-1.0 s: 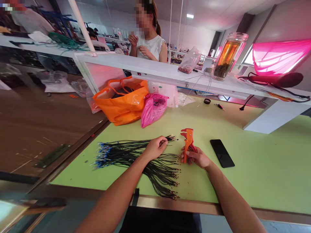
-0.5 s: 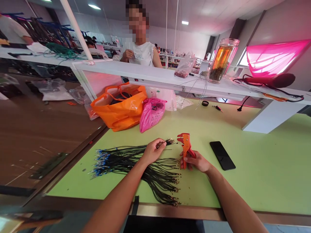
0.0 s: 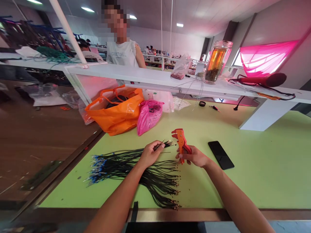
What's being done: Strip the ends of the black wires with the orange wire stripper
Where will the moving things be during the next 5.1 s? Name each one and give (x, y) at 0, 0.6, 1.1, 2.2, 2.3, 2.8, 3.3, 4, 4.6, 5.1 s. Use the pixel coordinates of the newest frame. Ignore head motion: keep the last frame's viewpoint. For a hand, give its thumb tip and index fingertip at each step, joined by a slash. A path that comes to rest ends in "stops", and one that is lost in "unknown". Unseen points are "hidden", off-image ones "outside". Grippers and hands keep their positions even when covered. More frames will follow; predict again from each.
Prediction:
orange wire stripper: (182, 142) (179, 133) (188, 131) (178, 148) (178, 148) (178, 150) (179, 149) (177, 151) (175, 152) (175, 152)
right hand: (179, 157)/(178, 154) (167, 147)/(171, 139) (178, 141)/(181, 138) (177, 161)/(176, 160) (177, 162)/(177, 161) (178, 163)/(176, 162) (178, 163)/(176, 162) (178, 168)/(174, 164) (174, 166)/(173, 166) (171, 164)/(176, 169)

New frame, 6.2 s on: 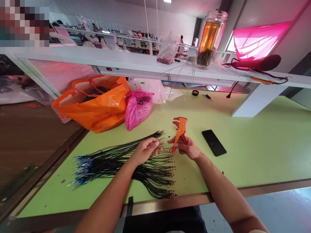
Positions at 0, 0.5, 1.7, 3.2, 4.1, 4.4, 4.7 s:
orange wire stripper: (181, 131) (176, 134) (168, 144) (165, 147) (175, 143) stops
right hand: (174, 146)/(173, 141) (172, 148)/(171, 145) (167, 160)/(165, 158) (165, 163)/(163, 161) (176, 157)/(176, 157) (175, 159)/(174, 158) (173, 157)/(173, 157)

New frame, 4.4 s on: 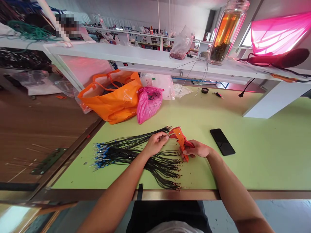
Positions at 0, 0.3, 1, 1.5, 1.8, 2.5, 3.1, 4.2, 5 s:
orange wire stripper: (181, 140) (181, 139) (180, 139) (179, 137) (189, 129) (192, 128) (190, 128) hidden (180, 138)
black wire: hidden hidden hidden hidden hidden hidden (167, 131) (162, 132) (161, 133)
left hand: (170, 137)/(169, 139) (169, 136)/(167, 139) (167, 136)/(165, 139) (166, 135)/(165, 138) (166, 138)/(166, 140) (166, 138)/(167, 137) (167, 135)/(167, 136) (164, 133)/(165, 133) (162, 133)/(162, 135)
right hand: (183, 154)/(182, 153) (181, 152)/(180, 152) (178, 151)/(183, 154) (175, 150)/(182, 152) (189, 140)/(185, 139) (188, 135)/(187, 135) (187, 137)/(186, 136) unknown

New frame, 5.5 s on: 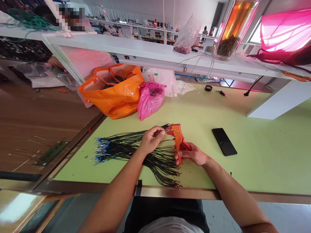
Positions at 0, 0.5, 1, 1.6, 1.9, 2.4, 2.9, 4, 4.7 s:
orange wire stripper: (178, 138) (179, 140) (179, 139) (184, 135) (198, 124) (193, 127) (192, 128) (181, 139) (181, 139)
black wire: (163, 131) (163, 132) (163, 132) (163, 131) (169, 142) hidden hidden hidden hidden
left hand: (165, 132)/(164, 133) (165, 133)/(164, 134) (165, 132)/(164, 134) (165, 133)/(165, 135) (169, 143)/(170, 144) (167, 136)/(168, 136) (170, 132)/(169, 132) (167, 133)/(166, 134) (167, 134)/(166, 134)
right hand: (178, 154)/(174, 151) (177, 153)/(175, 153) (175, 151)/(179, 154) (183, 147)/(179, 145) (193, 134)/(190, 132) (189, 136)/(187, 134) (186, 139)/(185, 135) (183, 152)/(178, 150) (179, 150)/(179, 152)

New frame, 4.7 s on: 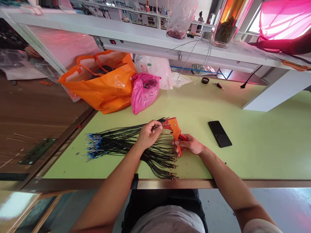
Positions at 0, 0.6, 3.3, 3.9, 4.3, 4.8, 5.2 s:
orange wire stripper: (176, 132) (177, 132) (187, 120) (188, 120) (187, 122) (184, 125) (179, 130)
right hand: (175, 143)/(175, 145) (173, 143)/(180, 145) (184, 130)/(182, 128) (184, 130)/(182, 128) (184, 132)/(182, 130) (182, 137)/(179, 134) (179, 143)/(175, 141)

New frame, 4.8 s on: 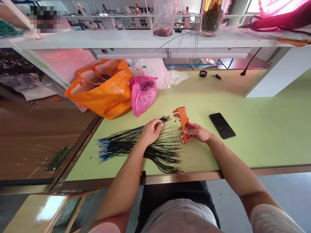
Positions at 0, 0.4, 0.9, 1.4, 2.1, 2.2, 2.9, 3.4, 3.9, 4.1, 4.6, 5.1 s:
orange wire stripper: (184, 120) (178, 125) (176, 127) (176, 129) (176, 129) (176, 128) (183, 119) (191, 113) (191, 114) (189, 114) stops
black wire: (161, 123) (161, 123) (161, 123) (161, 124) (160, 124) (160, 124) (159, 123) (168, 132) hidden hidden hidden hidden
left hand: (162, 124)/(162, 124) (163, 124)/(162, 125) (163, 124)/(163, 125) (163, 125)/(162, 126) (162, 125)/(161, 126) (162, 125)/(161, 126) (160, 124)/(161, 125) (168, 132)/(170, 133) (164, 127)/(167, 126) (154, 124)/(156, 124) (162, 124)/(163, 125) (161, 125)/(161, 125)
right hand: (183, 132)/(180, 129) (179, 138)/(176, 136) (178, 142)/(175, 139) (178, 143)/(174, 140) (174, 140)/(175, 141) (174, 141)/(177, 142) (182, 130)/(179, 129) (187, 123)/(185, 121) stops

